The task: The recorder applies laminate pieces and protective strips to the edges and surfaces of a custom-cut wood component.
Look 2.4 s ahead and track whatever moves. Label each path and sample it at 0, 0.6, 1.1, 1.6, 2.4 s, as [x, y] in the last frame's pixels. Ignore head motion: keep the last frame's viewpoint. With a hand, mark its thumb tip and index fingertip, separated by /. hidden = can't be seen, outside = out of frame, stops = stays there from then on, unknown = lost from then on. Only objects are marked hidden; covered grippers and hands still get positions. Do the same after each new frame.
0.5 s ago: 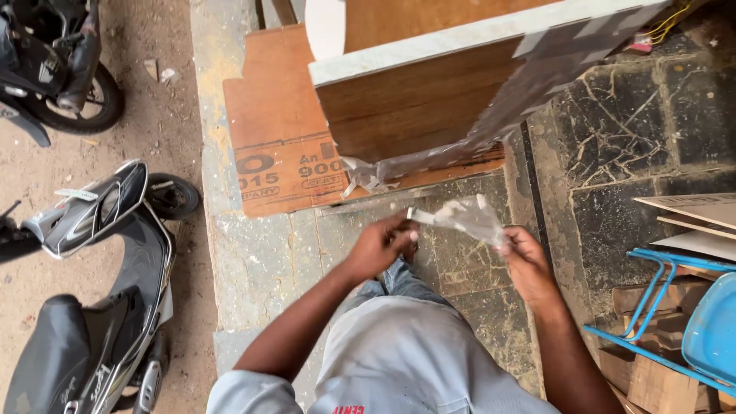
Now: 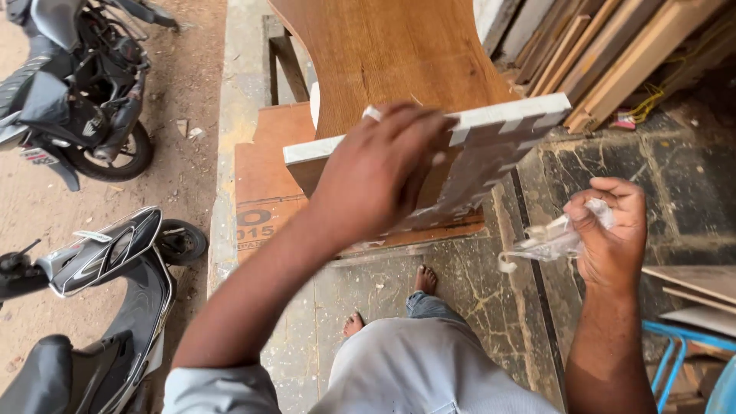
crumpled clear plastic tape: [563, 233] [565, 161] [526, 168] [540, 162] [550, 168]
left hand: [435, 163]/[443, 123] [464, 148]/[468, 101] [441, 162]/[473, 119] [436, 173]/[463, 124] [463, 154]/[495, 95]
right hand: [573, 209]/[599, 189] [570, 143]/[585, 132] [518, 155]/[542, 139] [518, 156]/[545, 133] [535, 161]/[564, 137]

